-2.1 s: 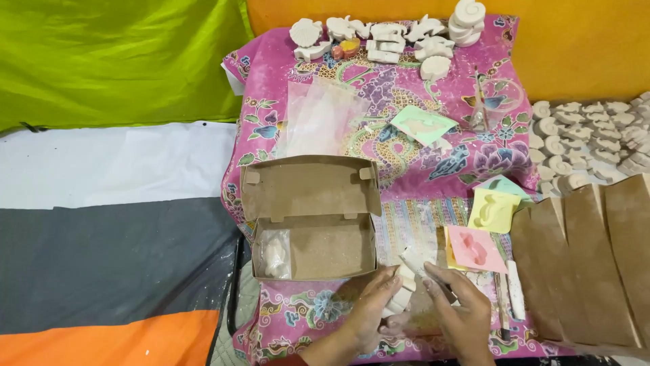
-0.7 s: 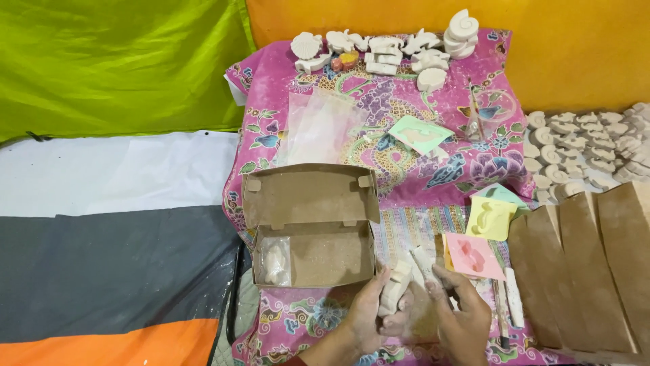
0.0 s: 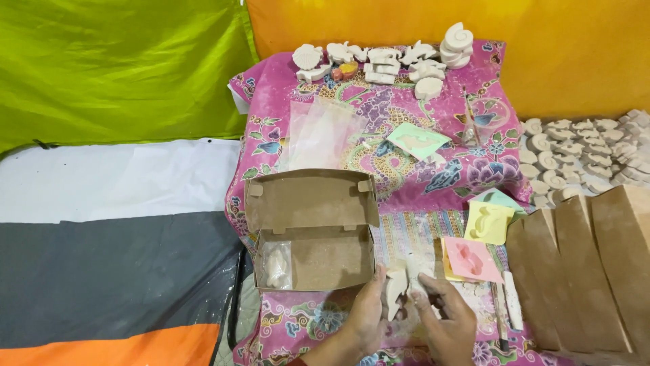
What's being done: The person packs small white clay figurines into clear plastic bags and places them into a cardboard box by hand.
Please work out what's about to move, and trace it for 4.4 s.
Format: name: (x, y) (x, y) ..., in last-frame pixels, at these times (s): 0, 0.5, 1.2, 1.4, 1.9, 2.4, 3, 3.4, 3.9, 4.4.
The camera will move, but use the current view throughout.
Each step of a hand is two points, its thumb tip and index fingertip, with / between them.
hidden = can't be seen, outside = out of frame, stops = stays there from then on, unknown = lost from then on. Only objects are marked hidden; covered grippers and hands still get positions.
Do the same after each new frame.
white clay figurine: (395, 292) (389, 292) (389, 288) (394, 290) (397, 289) (397, 291) (404, 285) (397, 283) (384, 267) (379, 272)
white rolled sanding stick: (416, 282) (402, 289) (397, 290) (416, 271) (418, 272) (414, 274) (419, 273) (409, 272) (406, 276) (393, 274)
left hand: (381, 266)/(410, 277) (375, 263)/(406, 270) (374, 262)/(408, 268) (379, 264)/(408, 275) (383, 265)/(407, 267) (386, 267)/(413, 274) (408, 279)/(414, 275) (400, 273)/(409, 275) (383, 265)/(389, 257) (373, 258)/(383, 244)
right hand: (415, 298)/(420, 278) (400, 305)/(403, 286) (398, 304)/(397, 286) (420, 285)/(425, 270) (419, 288)/(426, 270) (415, 290)/(423, 272) (425, 289)/(427, 270) (416, 290)/(416, 269) (424, 288)/(423, 269) (411, 286)/(404, 275)

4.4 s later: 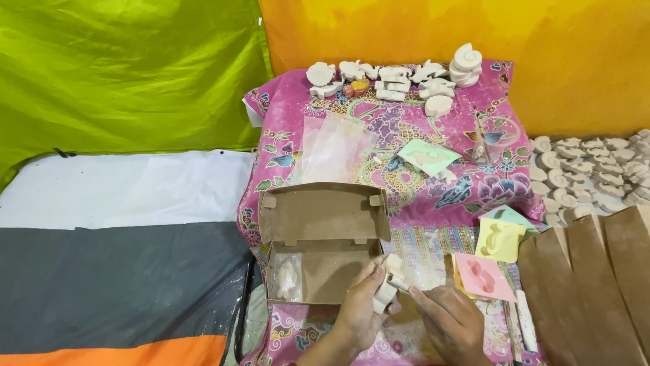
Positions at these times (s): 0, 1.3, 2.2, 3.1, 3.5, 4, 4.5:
white clay figurine: (388, 285) (387, 276) (386, 279) (382, 271) (383, 277) (391, 284) (381, 285)
white rolled sanding stick: (403, 286) (390, 290) (387, 287) (387, 295) (389, 296) (397, 277) (386, 283)
left hand: (383, 270)/(393, 256) (381, 260)/(390, 248) (379, 264)/(391, 252) (374, 260)/(387, 253) (382, 266)/(392, 258) (390, 267)/(404, 265) (371, 251)/(397, 266)
right hand: (421, 299)/(415, 287) (406, 303)/(400, 289) (401, 300)/(396, 287) (401, 307)/(395, 293) (399, 304)/(395, 293) (401, 290)/(404, 277) (390, 299)/(391, 287)

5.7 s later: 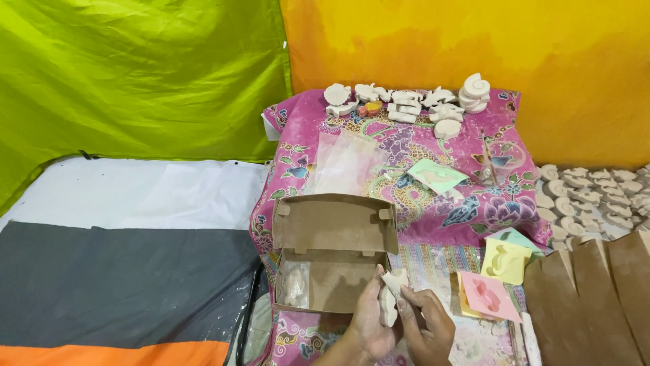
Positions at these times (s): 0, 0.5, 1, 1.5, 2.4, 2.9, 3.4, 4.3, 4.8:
white clay figurine: (390, 298) (391, 299) (387, 299) (391, 301) (404, 293) (407, 292) (407, 291) (396, 296) (390, 296)
white rolled sanding stick: (396, 288) (396, 291) (392, 291) (413, 281) (433, 273) (422, 280) (436, 278) (401, 293) (424, 279)
left hand: (382, 266)/(404, 282) (382, 267)/(408, 278) (379, 267)/(403, 279) (383, 270)/(407, 281) (405, 284)/(404, 272) (416, 292)/(418, 279) (417, 299)/(414, 282) (381, 268)/(410, 269) (384, 265)/(404, 277)
right hand: (401, 302)/(403, 290) (399, 307)/(400, 296) (397, 306)/(397, 294) (417, 297)/(422, 282) (437, 291)/(441, 275) (428, 301)/(430, 282) (440, 298)/(444, 283) (406, 318)/(407, 299) (425, 299)/(430, 284)

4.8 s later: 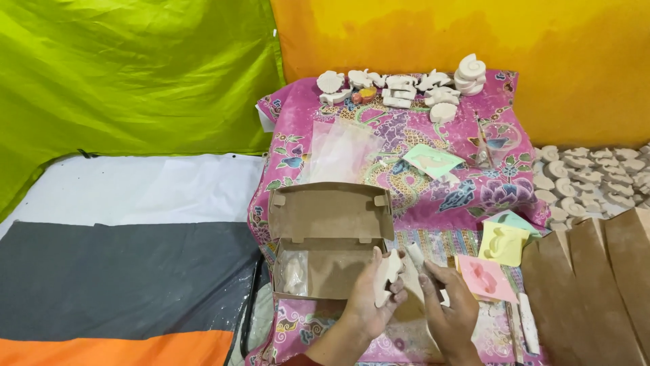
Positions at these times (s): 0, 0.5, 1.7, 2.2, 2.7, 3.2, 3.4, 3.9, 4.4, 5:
white clay figurine: (386, 279) (396, 284) (382, 286) (387, 289) (389, 292) (384, 286) (388, 283) (396, 283) (400, 297) (400, 297)
white rolled sanding stick: (419, 261) (394, 287) (390, 299) (381, 297) (408, 260) (395, 273) (394, 291) (400, 289) (430, 262) (414, 265)
left hand: (380, 249)/(400, 260) (384, 256)/(402, 265) (374, 256)/(387, 261) (382, 259)/(392, 266) (385, 265)/(396, 267) (376, 257)/(388, 262) (379, 252)/(393, 261) (388, 253)/(401, 258) (395, 270)/(404, 271) (394, 271)/(403, 277)
right hand: (420, 280)/(425, 265) (414, 294)/(406, 292) (404, 311)/(399, 296) (397, 309)/(393, 305) (419, 273)/(418, 264) (404, 292)/(409, 285) (408, 298)/(405, 297) (413, 296)/(412, 296) (442, 272)/(446, 264) (426, 275)/(425, 268)

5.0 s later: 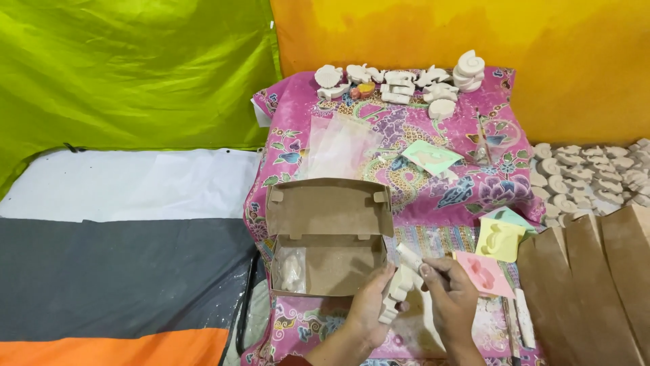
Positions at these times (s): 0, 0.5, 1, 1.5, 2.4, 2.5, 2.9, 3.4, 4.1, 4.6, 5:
white clay figurine: (398, 292) (397, 294) (399, 288) (387, 282) (383, 280) (384, 279) (385, 275) (381, 275) (397, 272) (396, 275) (391, 280)
white rolled sanding stick: (412, 259) (408, 269) (419, 259) (399, 266) (397, 261) (399, 259) (406, 252) (397, 258) (410, 254) (405, 260) (398, 264)
left hand: (392, 266)/(402, 271) (395, 266)/(403, 269) (417, 288)/(411, 273) (399, 290)/(374, 254) (394, 285)/(371, 260) (398, 282)/(370, 261) (397, 278)/(369, 259) (394, 281)/(369, 260) (401, 282)/(390, 262) (404, 281)/(401, 263) (401, 276)/(395, 262)
right hand: (425, 270)/(423, 262) (424, 280)/(424, 271) (432, 267)/(429, 263) (411, 280)/(410, 269) (406, 282)/(407, 271) (406, 277)/(409, 268) (414, 272)/(414, 266) (403, 278)/(407, 269) (421, 267)/(422, 257) (417, 274)/(416, 265) (411, 276)/(411, 268)

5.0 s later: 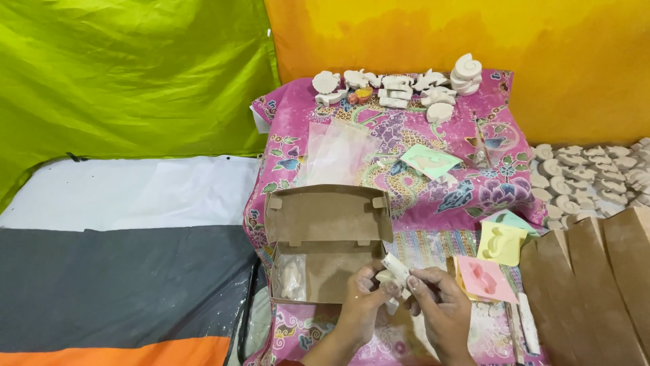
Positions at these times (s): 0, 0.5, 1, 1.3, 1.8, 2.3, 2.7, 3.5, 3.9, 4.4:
white clay figurine: (392, 288) (395, 293) (389, 286) (386, 285) (381, 283) (377, 274) (376, 274) (380, 279) (387, 283) (370, 278)
white rolled sanding stick: (399, 271) (401, 269) (409, 267) (412, 260) (385, 285) (401, 286) (403, 282) (385, 288) (386, 292) (409, 283)
left hand: (402, 284)/(395, 270) (389, 274)/(393, 264) (381, 263)/(400, 267) (380, 262)/(394, 263) (373, 260)/(391, 264) (369, 253)/(384, 255) (369, 253)/(382, 253) (373, 256)/(387, 262) (380, 262)/(391, 265) (361, 255)/(377, 256)
right hand: (413, 283)/(412, 276) (415, 281)/(415, 270) (422, 288)/(420, 277) (423, 281)/(422, 267) (400, 301)/(397, 290) (415, 285)/(413, 281) (417, 283)/(416, 274) (399, 289)/(396, 281) (404, 292)/(403, 287) (427, 283)/(425, 283)

